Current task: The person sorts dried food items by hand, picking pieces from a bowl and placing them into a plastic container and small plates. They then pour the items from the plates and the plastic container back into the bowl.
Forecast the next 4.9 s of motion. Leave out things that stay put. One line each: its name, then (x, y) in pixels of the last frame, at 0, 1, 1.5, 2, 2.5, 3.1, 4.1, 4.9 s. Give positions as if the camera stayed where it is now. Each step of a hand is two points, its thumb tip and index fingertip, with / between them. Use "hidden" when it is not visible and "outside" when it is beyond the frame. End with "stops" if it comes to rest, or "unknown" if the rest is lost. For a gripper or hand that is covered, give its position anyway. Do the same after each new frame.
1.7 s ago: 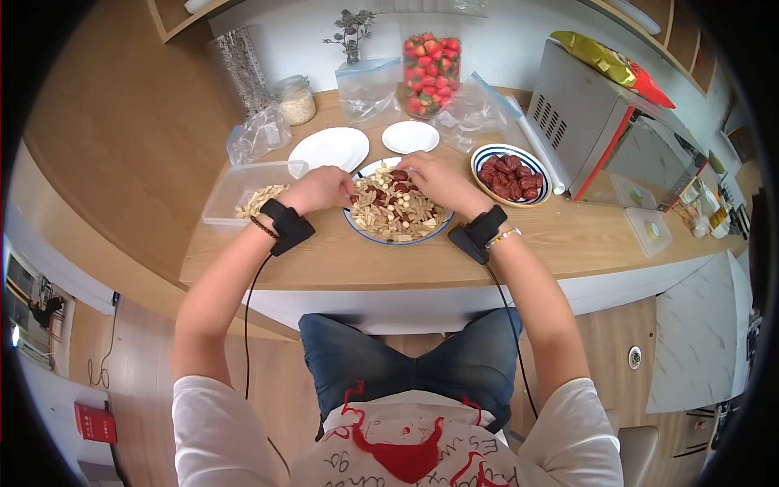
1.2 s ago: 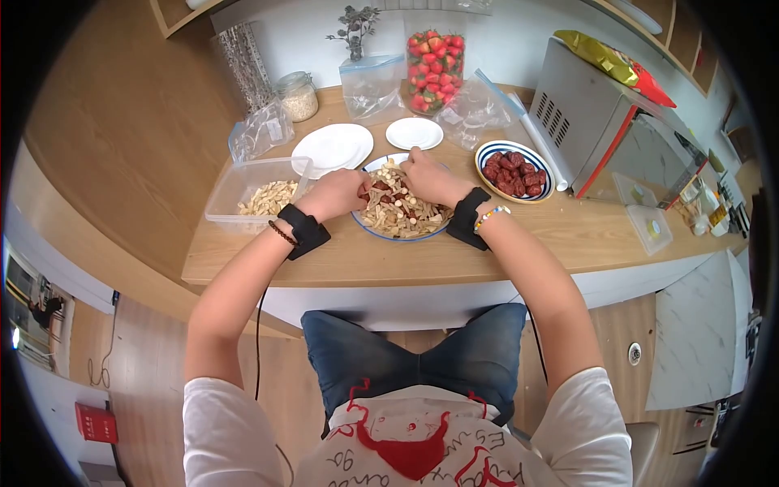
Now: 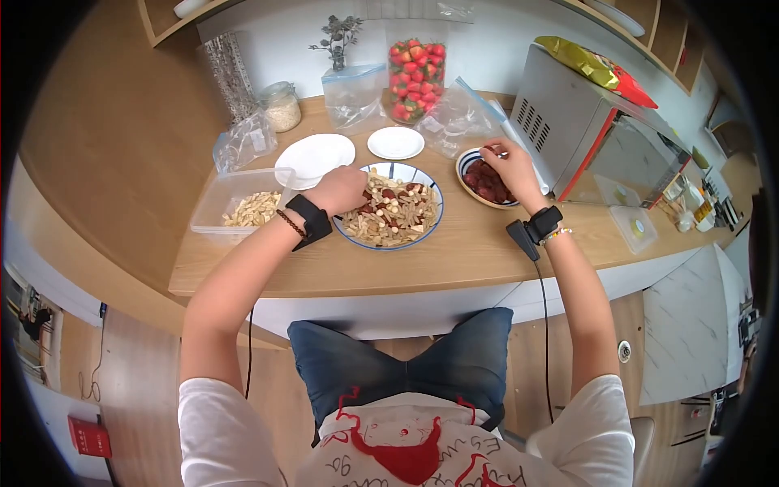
dried red date: (366, 195) (442, 172) (474, 164) stops
dried red date: (388, 194) (388, 194) (388, 194) (388, 194) (388, 194) (392, 193) (410, 190) (419, 188)
left hand: (360, 201)/(358, 192) (387, 176)/(382, 173) (478, 158)/(472, 157) (398, 134)/(399, 132) (399, 212)/(407, 190) (384, 198)/(394, 189) (408, 188)/(420, 182) (412, 193)/(416, 185)
right hand: (483, 153)/(488, 147) (536, 164)/(530, 158) (551, 172)/(539, 179) (560, 175)/(546, 185) stops

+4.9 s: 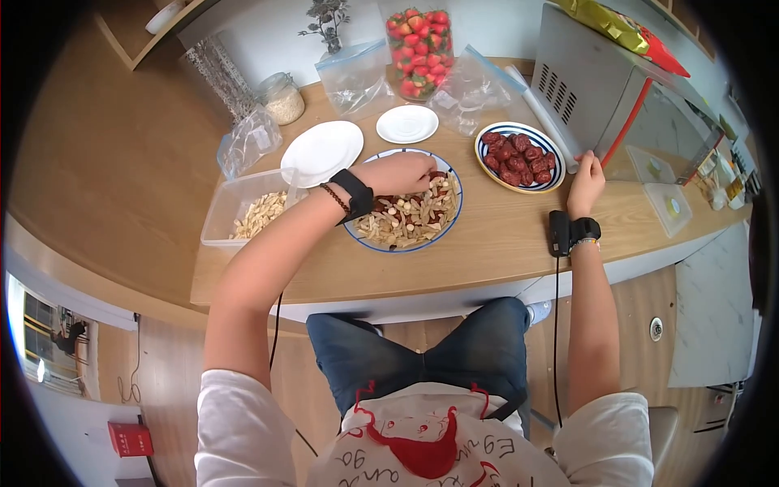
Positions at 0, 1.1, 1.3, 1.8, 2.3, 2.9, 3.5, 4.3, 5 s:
dried red date: (435, 175) (431, 177) (431, 178) (498, 118) hidden hidden hidden hidden hidden
dried red date: hidden hidden hidden hidden hidden (377, 191) (377, 191) (377, 191) (394, 172)
left hand: (427, 184)/(431, 173) (431, 185)/(427, 176) (428, 184)/(422, 175) (502, 129)/(493, 120) (517, 126)/(502, 105) (328, 114)/(338, 105) (319, 147)/(330, 135) (364, 161)/(371, 157) (379, 204)/(384, 190)
right hand: (589, 153)/(577, 159) (585, 152)/(571, 160) (586, 151)/(572, 159) (588, 149)/(574, 157) (583, 146)/(569, 154) (586, 135)/(571, 144) (386, 197)/(367, 190) (410, 165)/(399, 160) (402, 181)/(404, 175)

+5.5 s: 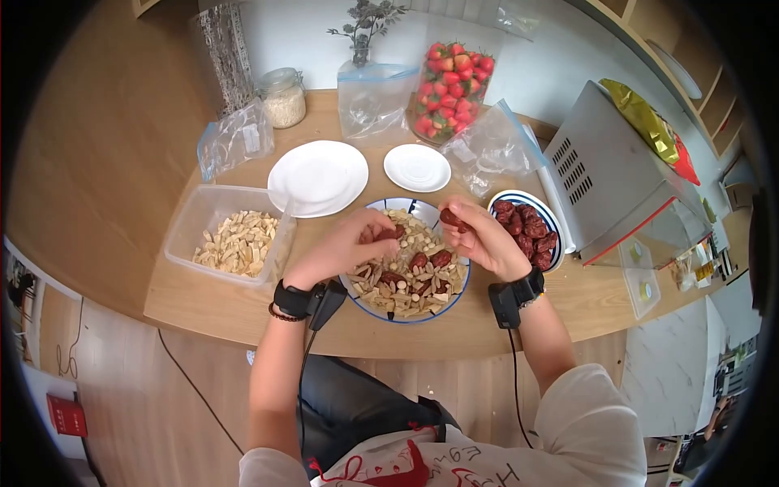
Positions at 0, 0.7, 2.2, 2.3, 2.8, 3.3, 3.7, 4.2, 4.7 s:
dried red date: (389, 233) (368, 227) hidden hidden hidden hidden hidden hidden hidden
dried red date: (441, 258) (441, 258) (542, 215) hidden hidden hidden hidden hidden hidden
dried red date: (419, 261) (419, 261) (419, 261) (419, 261) (419, 261) (420, 266) (475, 234) (526, 203) hidden
dried red date: (390, 233) (390, 233) (390, 233) (390, 233) (390, 233) (397, 232) (407, 233) (467, 209) (504, 208)
left hand: (393, 244)/(391, 232) (365, 209)/(376, 207) (511, 206)/(521, 193) (510, 202)/(521, 187) (404, 210)/(407, 203) (388, 240)/(404, 224) (399, 244)/(409, 227) (468, 220)/(467, 209) (488, 199)/(493, 187)
right hand: (453, 207)/(442, 212) (451, 265)/(440, 252) (545, 211)/(545, 204) (546, 208)/(547, 202) (516, 208)/(513, 196) (432, 271)/(416, 262) (480, 225)/(479, 210) (528, 202)/(527, 193) (534, 199)/(535, 188)

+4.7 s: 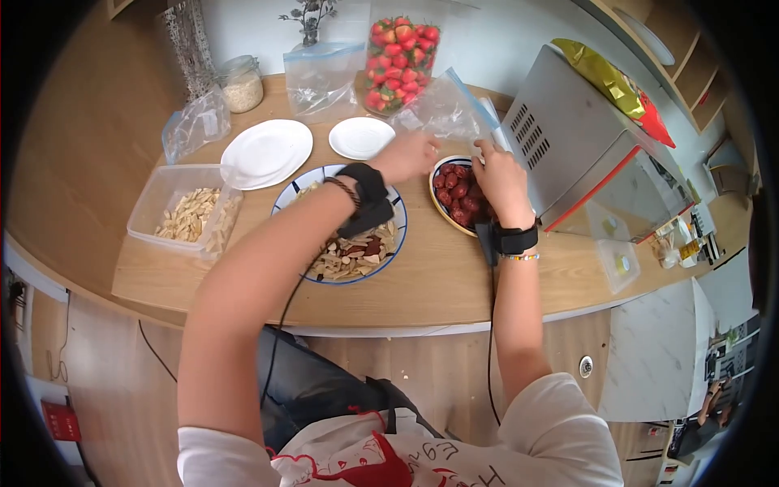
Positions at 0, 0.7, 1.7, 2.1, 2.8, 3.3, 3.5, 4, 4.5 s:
left hand: (427, 160)/(434, 149) (313, 212)/(314, 197) (333, 207)/(342, 196) (360, 177)/(362, 168) (374, 162)/(376, 133) (276, 122)/(293, 111) (261, 131)/(276, 120) (229, 147)/(243, 154) (233, 152)/(240, 171)
right hand: (479, 159)/(481, 147) (433, 165)/(427, 154) (431, 166)/(417, 153) (428, 161)/(417, 151) (493, 130)/(481, 129) (470, 155)/(466, 154) (475, 157)/(469, 155) (491, 147)/(483, 140) (356, 254)/(344, 233)

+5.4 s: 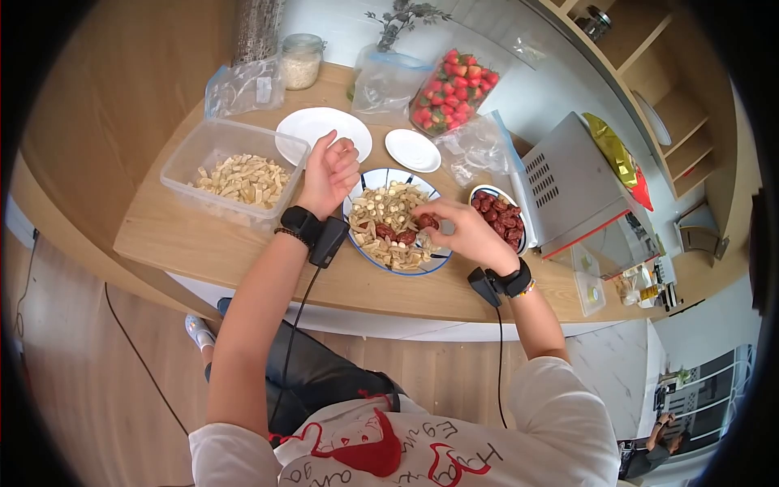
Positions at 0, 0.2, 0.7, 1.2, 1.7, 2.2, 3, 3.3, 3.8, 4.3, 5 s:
dried red date: (427, 222) (436, 212) (453, 192) (513, 205) hidden hidden hidden hidden hidden hidden hidden
dried red date: (407, 236) (407, 238) (459, 207) (523, 213) hidden hidden hidden hidden hidden hidden hidden
dried red date: (385, 231) (385, 231) (385, 231) (385, 231) (385, 231) (385, 231) (385, 231) (385, 231) (385, 231) (427, 203) (518, 216)
right hand: (430, 232)/(420, 215) (417, 246)/(404, 231) (457, 204)/(452, 190) (513, 211)/(516, 200) (499, 215)/(502, 199) (508, 209)/(504, 199) (423, 234)/(419, 226) (423, 230)/(423, 220) (397, 232)/(391, 213) (425, 217)/(428, 204) (520, 224)/(517, 211)

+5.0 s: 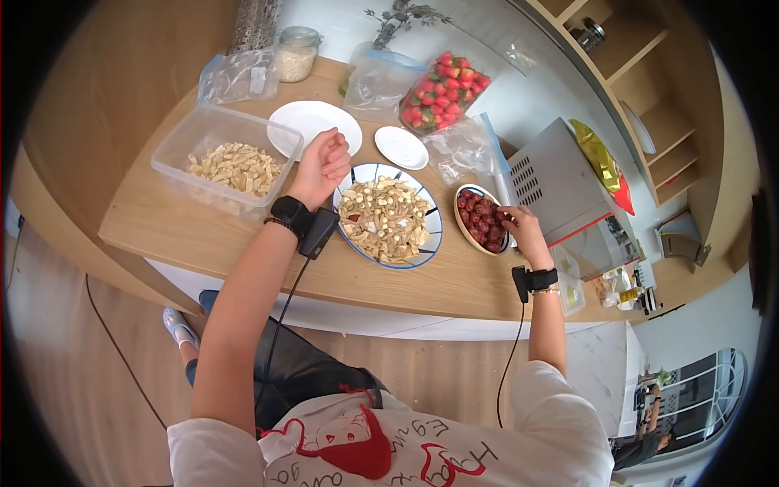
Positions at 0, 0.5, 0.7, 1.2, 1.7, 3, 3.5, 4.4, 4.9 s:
dried red date: (353, 218) (353, 218) (353, 218) (353, 218) (359, 217) (382, 228) (431, 196) (511, 206) (480, 195)
right hand: (505, 223)/(502, 210) (510, 227)/(511, 214) (510, 232)/(510, 220) (513, 220)/(512, 211) (365, 220)/(358, 212) (373, 244)/(372, 226) (422, 207)/(423, 201) (506, 209)/(506, 203) (483, 189)/(481, 188)

